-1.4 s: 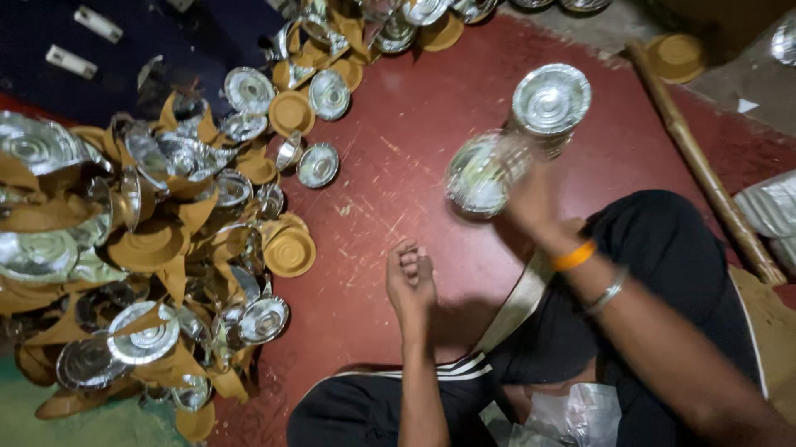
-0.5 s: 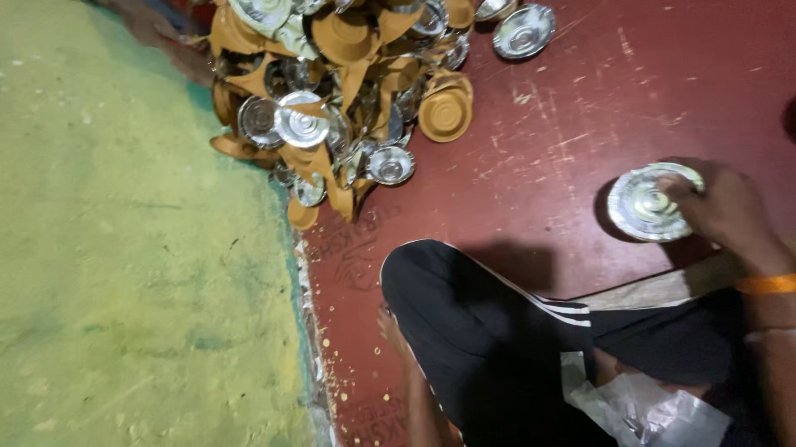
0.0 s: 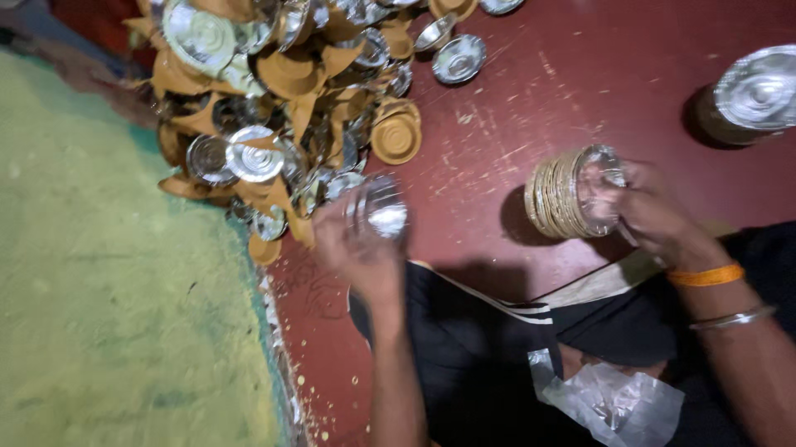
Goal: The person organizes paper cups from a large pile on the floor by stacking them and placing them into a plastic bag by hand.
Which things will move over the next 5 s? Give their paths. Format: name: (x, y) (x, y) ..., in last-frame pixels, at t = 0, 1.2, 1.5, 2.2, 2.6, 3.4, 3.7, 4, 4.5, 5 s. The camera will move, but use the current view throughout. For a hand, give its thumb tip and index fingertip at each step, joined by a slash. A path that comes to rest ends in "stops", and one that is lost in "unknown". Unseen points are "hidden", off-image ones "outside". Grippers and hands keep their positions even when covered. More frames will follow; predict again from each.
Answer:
stack of foil-lined paper bowls: (572, 192) (564, 173) (565, 179) (554, 181) (556, 180) (553, 182) (552, 181) (553, 180) (547, 181) (553, 178)
left hand: (365, 221)/(357, 219) (573, 200)/(525, 148) (561, 197)/(514, 149) (556, 196)/(504, 151) stops
right hand: (591, 179)/(580, 182) (632, 179)/(616, 171) (616, 196)/(617, 185) (607, 200)/(608, 181) (610, 193)/(609, 179) (593, 197)/(606, 200) (595, 195)/(595, 184) (611, 206)/(601, 172) (597, 195)/(589, 187) (584, 208)/(601, 190)

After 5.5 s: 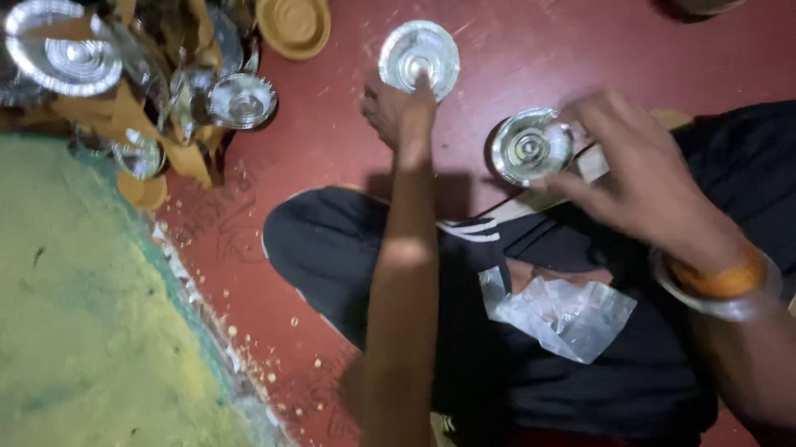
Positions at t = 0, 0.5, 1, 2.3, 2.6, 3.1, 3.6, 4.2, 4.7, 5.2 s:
short stack of foil-lined paper bowls: (531, 147) (531, 147) (531, 147) (531, 147) (531, 147) (531, 147) (531, 147) (531, 147) (531, 147) (539, 108)
clear plastic bag: (563, 314) (563, 314) (659, 173) (604, 101) (597, 73) (592, 81) (576, 104) (579, 110) (559, 99) (584, 76)
left hand: (426, 75)/(369, 68) (481, 89)/(463, 68) (491, 48)/(486, 32) (562, 85)/(561, 91) (552, 71)/(558, 58) (558, 62)/(552, 54) (538, 33)/(538, 69) (520, 30)/(528, 65) (533, 79)/(544, 89) (527, 77)/(528, 84)
right hand: (546, 202)/(555, 144) (607, 124)/(628, 107) (693, 129)/(692, 119) (604, 61)/(601, 50) (577, 86)/(589, 53) (583, 94)/(571, 86) (575, 82)/(553, 91) (564, 106)/(543, 122) (569, 125)/(578, 62) (610, 106)/(606, 86)

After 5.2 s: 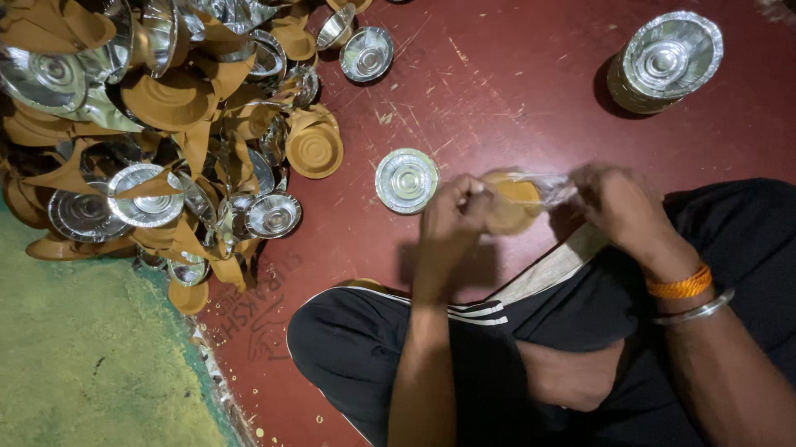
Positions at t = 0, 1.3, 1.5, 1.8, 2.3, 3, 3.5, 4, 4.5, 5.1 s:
stack of foil-lined paper bowls: (407, 180) (407, 180) (407, 180) (407, 180) (407, 180) (407, 180) (427, 151) (524, 170) (496, 163) (497, 170)
short stack of foil-lined paper bowls: (510, 202) (550, 244) (512, 178) (536, 227) (535, 233) hidden hidden hidden hidden hidden
clear plastic bag: (525, 196) (549, 236) (510, 180) (536, 220) (535, 218) outside hidden hidden hidden hidden
left hand: (487, 189)/(490, 192) (530, 194)/(523, 205) (469, 181)/(464, 181) (526, 200)/(532, 192) (521, 191)/(515, 198) (431, 162)/(437, 169) (421, 164)/(419, 175) (524, 201)/(493, 152) (483, 181)/(444, 136) (488, 183)/(443, 140)
right hand: (571, 196)/(562, 180) (551, 200)/(544, 187) (567, 195)/(558, 189) (533, 204)/(526, 196) (527, 219)/(518, 205) outside (703, 152)/(722, 129) (577, 169)/(573, 142) (555, 191)/(542, 161) (545, 191)/(542, 176)

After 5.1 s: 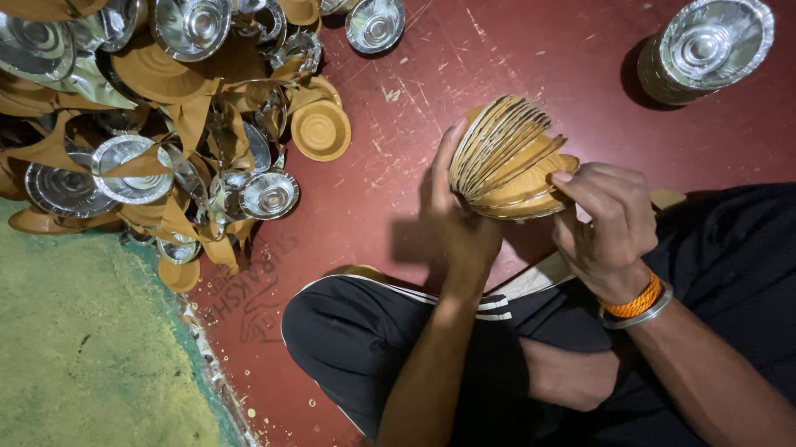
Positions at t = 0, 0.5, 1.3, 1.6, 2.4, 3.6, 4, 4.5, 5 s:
stack of foil-lined paper bowls: (510, 159) (519, 160) (514, 164) (514, 168) (443, 158) stops
clear plastic bag: hidden hidden hidden hidden hidden (537, 190) (549, 199) (534, 206) (524, 207)
left hand: (500, 173)/(456, 121) (505, 176)/(471, 127) (503, 177)/(476, 130) (507, 180)/(478, 131) (556, 177)/(549, 150) (546, 196)/(549, 181) (512, 185)/(522, 163) (509, 166)/(512, 194) (515, 174)/(527, 192)
right hand: (559, 186)/(561, 169) (562, 183)/(570, 164) (538, 184)/(564, 155) (546, 196)/(550, 171) outside (565, 224)/(587, 204) (574, 168)/(567, 169) (577, 169)/(574, 186) (744, 201)/(755, 181)

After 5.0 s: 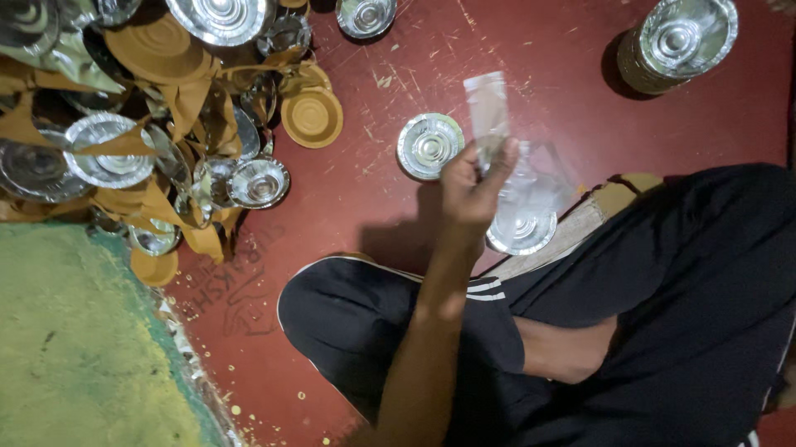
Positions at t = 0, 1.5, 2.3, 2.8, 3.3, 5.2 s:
short stack of foil-lined paper bowls: (521, 225) (521, 225) (515, 145) (526, 170) (538, 199) hidden
clear plastic bag: (516, 174) (511, 167) (542, 140) (527, 176) (540, 187) outside
left hand: (508, 140)/(518, 159) (468, 148)/(480, 148) (506, 152)/(492, 160) (557, 155)/(542, 167) (522, 132)/(522, 167) (504, 132)/(495, 141)
right hand: (722, 167)/(731, 148) (535, 184)/(527, 129) (577, 156)/(577, 148) (531, 170)/(519, 167) (551, 162)/(544, 152) outside

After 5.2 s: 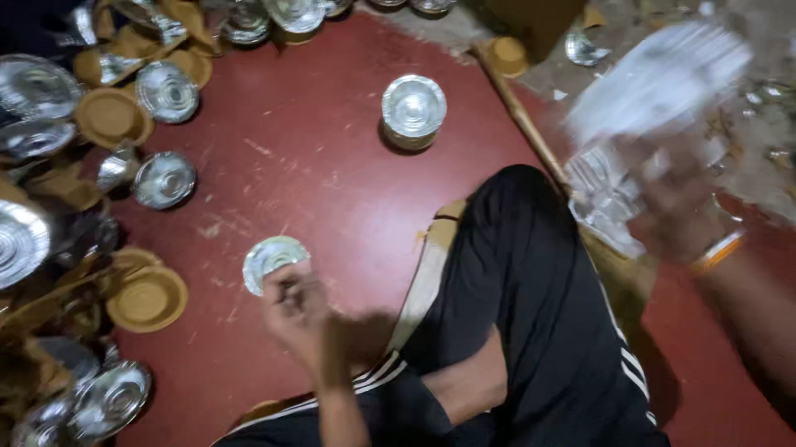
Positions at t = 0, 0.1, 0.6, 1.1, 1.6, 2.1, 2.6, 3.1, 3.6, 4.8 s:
stack of foil-lined paper bowls: (275, 264) (275, 264) (311, 251) (388, 94) hidden hidden hidden hidden hidden hidden
tall stack of foil-lined paper bowls: (413, 112) (413, 112) (413, 112) (400, 115) (351, 226) (338, 224) (330, 228) (331, 233) (326, 235) (321, 238)
left hand: (306, 264)/(307, 271) (295, 259)/(297, 266) (314, 265)/(286, 265) (322, 240)/(301, 226) (310, 253)/(271, 242) (327, 273)/(254, 246) (319, 269)/(234, 264) (309, 272)/(224, 272) (299, 273)/(215, 278) (295, 274)/(213, 271)
right hand: (579, 213)/(552, 203) (681, 192)/(673, 172) (400, 199)/(389, 163) (395, 99)/(398, 66) (348, 234)/(337, 207) (340, 225)/(321, 235) (335, 233)/(343, 246) (358, 244)/(334, 239) (337, 247)/(331, 246) (340, 256)/(330, 245)

